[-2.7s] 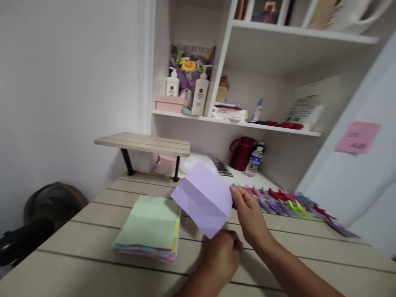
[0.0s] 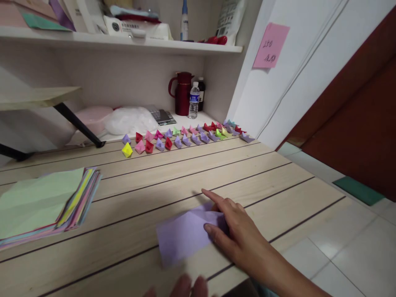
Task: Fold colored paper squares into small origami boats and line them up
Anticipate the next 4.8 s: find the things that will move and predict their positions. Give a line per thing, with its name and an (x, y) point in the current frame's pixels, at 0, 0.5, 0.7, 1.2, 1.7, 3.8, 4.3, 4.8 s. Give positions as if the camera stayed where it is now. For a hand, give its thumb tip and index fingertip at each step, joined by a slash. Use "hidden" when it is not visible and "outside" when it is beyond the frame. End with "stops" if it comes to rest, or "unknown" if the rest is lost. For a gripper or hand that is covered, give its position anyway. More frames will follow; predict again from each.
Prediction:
purple paper square: (187, 233) (187, 228) (185, 231) (186, 233) (182, 246) (187, 267) (217, 262) (195, 245)
right hand: (210, 226)/(203, 193) (218, 257)/(203, 216) outside/(197, 230) (215, 294)/(194, 240) (212, 249)/(208, 248) outside/(198, 264) (216, 237)/(215, 231) (174, 242)/(178, 230)

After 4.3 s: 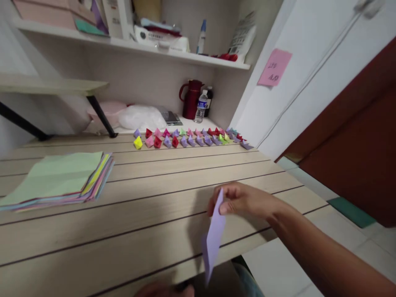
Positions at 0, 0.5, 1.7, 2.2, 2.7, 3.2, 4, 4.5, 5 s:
purple paper square: (214, 235) (196, 224) (194, 240) (192, 241) (191, 236) (186, 212) (188, 247) (180, 228) (170, 162)
right hand: (216, 214)/(213, 214) (178, 220)/(182, 210) (208, 243)/(206, 236) (196, 234)/(209, 230) (202, 212)/(204, 204) (212, 275)/(193, 225) outside/(188, 230) (178, 223)/(185, 229) (173, 154)/(170, 160)

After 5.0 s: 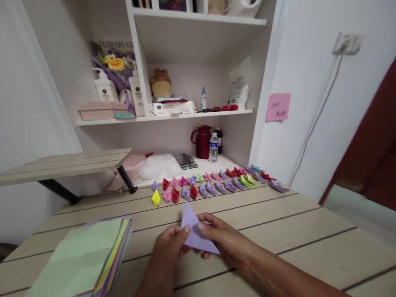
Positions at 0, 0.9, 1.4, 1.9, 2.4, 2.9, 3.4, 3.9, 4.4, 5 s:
purple paper square: (195, 232) (201, 232) (202, 233) (203, 232) (199, 238) (199, 236) (202, 236) (213, 244) (216, 260) outside
left hand: (191, 224)/(184, 236) (195, 232)/(193, 244) (190, 228)/(191, 238) (193, 230)/(186, 253) (191, 229)/(188, 248) (192, 229)/(191, 247) (194, 230)/(190, 248) (199, 235)/(194, 256) (204, 256)/(197, 279) outside
right hand: (198, 225)/(194, 227) (202, 226)/(209, 233) (202, 228)/(211, 235) (203, 228)/(214, 233) (217, 209)/(204, 210) (208, 244)/(199, 211) (206, 247)/(200, 211) (201, 243)/(207, 231) (203, 265)/(209, 251) outside

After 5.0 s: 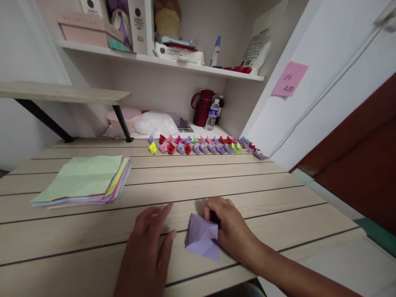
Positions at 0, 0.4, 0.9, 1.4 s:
purple paper square: (204, 237) (214, 250) (221, 255) (223, 253)
left hand: (167, 232)/(173, 209) (168, 245)/(195, 225) (212, 262)/(214, 221) (226, 286)/(213, 242)
right hand: (222, 232)/(210, 223) (227, 238)/(209, 227) (226, 241)/(210, 233) (244, 262)/(222, 214)

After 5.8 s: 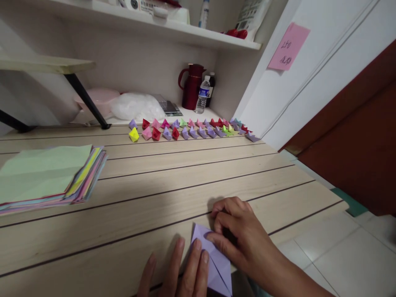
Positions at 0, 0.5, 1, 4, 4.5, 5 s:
purple paper square: (212, 260) (210, 265) (207, 264) (234, 268) (211, 255) (203, 262)
right hand: (208, 234)/(219, 239) outside/(201, 240) (221, 277)/(200, 245) (242, 293)/(231, 264) (265, 275)/(246, 234) (218, 286)/(201, 246)

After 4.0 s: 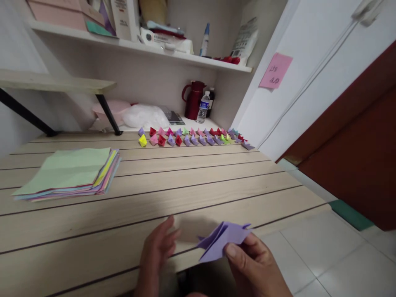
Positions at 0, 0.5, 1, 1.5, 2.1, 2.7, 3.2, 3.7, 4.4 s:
purple paper square: (223, 239) (206, 232) (200, 243) (199, 236) (195, 226) (194, 225) (193, 223) (194, 220) (198, 248)
right hand: (227, 254)/(221, 237) (244, 242)/(233, 217) (213, 263)/(199, 231) (210, 255)/(202, 234) (203, 226)/(205, 225) (202, 222)/(195, 210) (209, 215)/(199, 212) (208, 269)/(199, 233) (219, 262)/(206, 255)

